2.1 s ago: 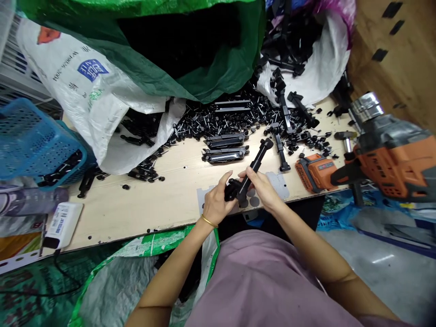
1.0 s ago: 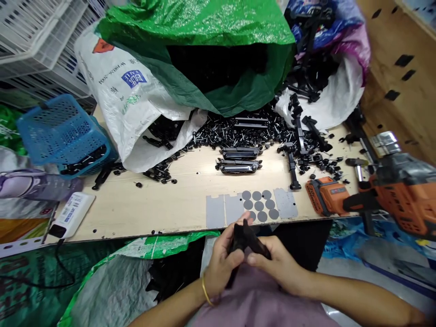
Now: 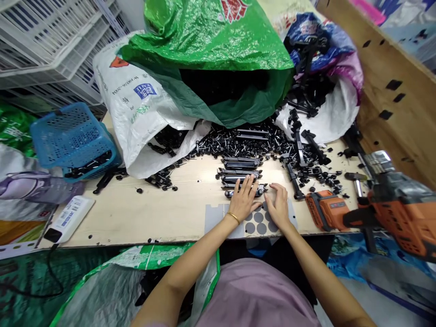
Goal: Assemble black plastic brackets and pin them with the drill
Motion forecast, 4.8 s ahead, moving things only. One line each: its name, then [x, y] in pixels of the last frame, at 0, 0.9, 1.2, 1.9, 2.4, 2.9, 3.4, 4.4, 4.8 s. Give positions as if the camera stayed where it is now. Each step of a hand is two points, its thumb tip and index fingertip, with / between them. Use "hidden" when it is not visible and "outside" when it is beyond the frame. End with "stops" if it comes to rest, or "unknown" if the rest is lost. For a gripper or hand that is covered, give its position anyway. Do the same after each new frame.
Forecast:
black plastic channel housing: [253, 134] [250, 139] [264, 224] [267, 222] [269, 215] [271, 210] [266, 217] stops
short black plastic link: hidden hidden [181, 176] [239, 220] [252, 213] [256, 207] [254, 210] [258, 210] [259, 210]
left hand: [263, 202]/[259, 182] [177, 153]/[175, 150] [185, 182]/[182, 173] [241, 225]/[245, 216] [256, 220]/[256, 203] [252, 221]/[255, 202] [254, 216]/[255, 205] [259, 212]/[258, 204] [259, 214]/[257, 204]
right hand: [268, 195]/[270, 186] [260, 143]/[257, 136] [275, 210]/[263, 204] [274, 220]/[275, 220] [268, 220]/[267, 204] [272, 217]/[270, 202] [264, 224]/[263, 205] stops

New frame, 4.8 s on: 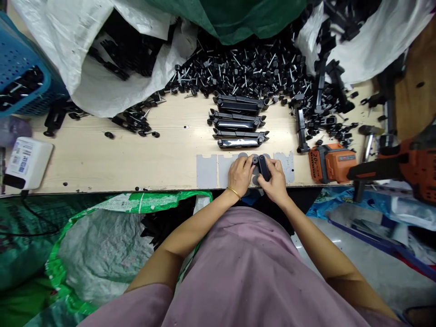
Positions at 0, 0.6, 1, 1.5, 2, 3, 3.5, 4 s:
black plastic channel housing: [264, 168] [266, 168] [265, 167] [262, 168] [263, 168] [263, 166] [255, 166] [246, 164]
short black plastic link: [254, 163] [259, 166] [258, 166] hidden hidden hidden hidden [242, 185]
black forked plastic arm: [320, 92] [320, 92] [320, 92] [320, 92] [320, 92] [320, 92] [320, 76] hidden
left hand: [254, 166]/[252, 156] [254, 166]/[256, 159] [254, 164]/[255, 159] [258, 164]/[259, 155] [258, 161]/[260, 152] [257, 161]/[260, 149] [260, 171]/[264, 167] [249, 158]/[247, 154]
right hand: [260, 176]/[262, 156] [262, 174]/[261, 158] [261, 175]/[261, 159] [259, 176]/[261, 155] [259, 176]/[261, 153] [259, 174]/[260, 152] [319, 95]/[326, 84] unknown

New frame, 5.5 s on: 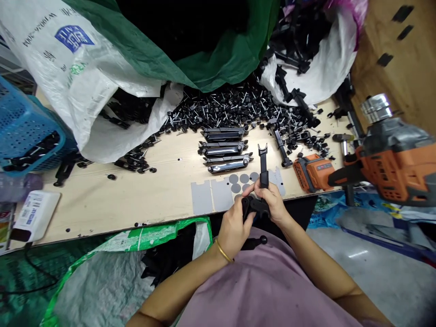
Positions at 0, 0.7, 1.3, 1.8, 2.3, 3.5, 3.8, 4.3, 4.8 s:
black plastic channel housing: [253, 207] [255, 220] [250, 205] [235, 191] [236, 191] [233, 184] stops
short black plastic link: [255, 243] [259, 257] [242, 232] hidden hidden [225, 196] stops
black forked plastic arm: [264, 168] [269, 184] [274, 181] [264, 174] [265, 175] [274, 179] stops
black-headed metal pin: hidden hidden hidden hidden hidden [197, 151] [192, 175] [202, 183] hidden
left hand: [252, 214]/[249, 200] [250, 228]/[251, 213] [241, 206]/[246, 202] [234, 196]/[236, 184] [235, 195]/[238, 184] [191, 153]/[193, 148] [190, 173]/[193, 171] [207, 185]/[210, 183] [217, 188]/[222, 177]
right hand: [256, 191]/[256, 193] [256, 202]/[256, 207] [257, 192]/[254, 200] [242, 198]/[237, 183] [241, 197]/[237, 184] [260, 180]/[260, 175] [253, 186]/[251, 183] [254, 191]/[250, 180] [257, 192]/[254, 180]

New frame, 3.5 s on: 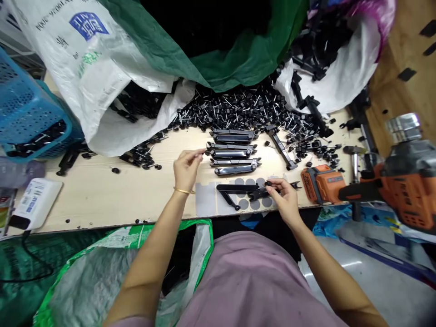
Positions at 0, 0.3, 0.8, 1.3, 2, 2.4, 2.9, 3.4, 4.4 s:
black forked plastic arm: [283, 187] [284, 189] [283, 190] [283, 190] [279, 195] [275, 196] [280, 195] [285, 191] [287, 182]
black-headed metal pin: [205, 152] [199, 177] [208, 185] hidden hidden hidden hidden hidden hidden
left hand: [199, 154]/[201, 148] [198, 174]/[200, 172] [213, 187]/[216, 186] [223, 192]/[229, 180] [234, 202]/[216, 185] [232, 205]/[217, 185] [236, 201]/[240, 189] [243, 196]/[251, 183] [253, 205]/[250, 178]
right hand: [268, 187]/[268, 182] [261, 193]/[258, 189] [260, 197]/[257, 186] [263, 199]/[262, 186] [233, 196]/[221, 187] [236, 195]/[220, 186] [256, 205]/[254, 190] [261, 197]/[256, 185] [263, 191]/[256, 177]

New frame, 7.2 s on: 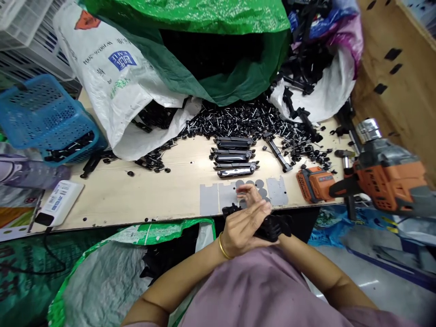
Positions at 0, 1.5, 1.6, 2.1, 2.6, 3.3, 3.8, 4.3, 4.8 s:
black plastic channel housing: [262, 225] [237, 186] stops
short black plastic link: hidden hidden hidden [158, 131] [182, 175] [193, 181] [195, 188] [231, 209] [226, 213]
black plastic channel housing: hidden hidden hidden hidden hidden hidden [251, 124] [265, 189] [244, 217]
left hand: [277, 243]/[270, 209] [240, 185]/[244, 170] [207, 154]/[208, 142] [162, 137]/[157, 130] [184, 171]/[184, 169] [192, 177]/[196, 176] [197, 178]/[198, 176] [236, 201]/[237, 201] [237, 216]/[237, 212]
right hand: [259, 187]/[245, 190] [251, 161]/[252, 153] [259, 154]/[261, 146] [284, 118]/[289, 113] [260, 122]/[263, 118] [218, 67]/[215, 61] [268, 133]/[267, 127] [284, 185]/[277, 174] [257, 219]/[255, 214]

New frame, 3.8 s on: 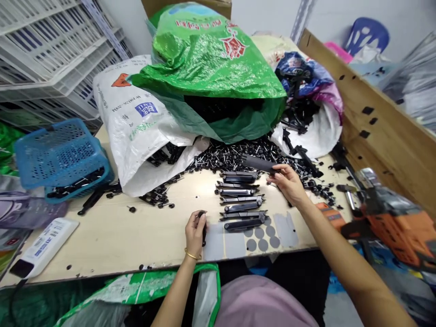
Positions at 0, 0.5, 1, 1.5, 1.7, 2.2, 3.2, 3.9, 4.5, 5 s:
short black plastic link: [203, 227] [242, 254] [238, 260] [174, 231] [185, 232] [189, 231] [190, 224] [191, 224] [190, 220] [229, 272]
black plastic channel housing: [260, 164] [276, 229] [258, 266] [193, 227] [196, 227] [202, 227] [203, 226] [204, 227] [206, 230] [215, 239]
black forked plastic arm: [283, 189] [283, 189] [283, 189] [283, 189] [283, 189] [283, 189] [283, 189] [283, 189] [283, 189] [281, 180]
left hand: [206, 216]/[206, 213] [248, 246]/[248, 244] [250, 264]/[249, 259] [176, 234]/[179, 229] [187, 231]/[186, 225] [192, 229]/[190, 220] [195, 222]/[196, 216] [196, 222]/[196, 212] [201, 233]/[211, 222] [219, 235]/[217, 229]
right hand: [277, 174]/[275, 167] [297, 226]/[287, 212] [273, 269]/[270, 262] [204, 238]/[198, 227] [203, 234]/[198, 223] [209, 236]/[197, 217] [208, 237]/[198, 216] [209, 238]/[198, 215] [226, 227]/[219, 206] [284, 184]/[287, 181]

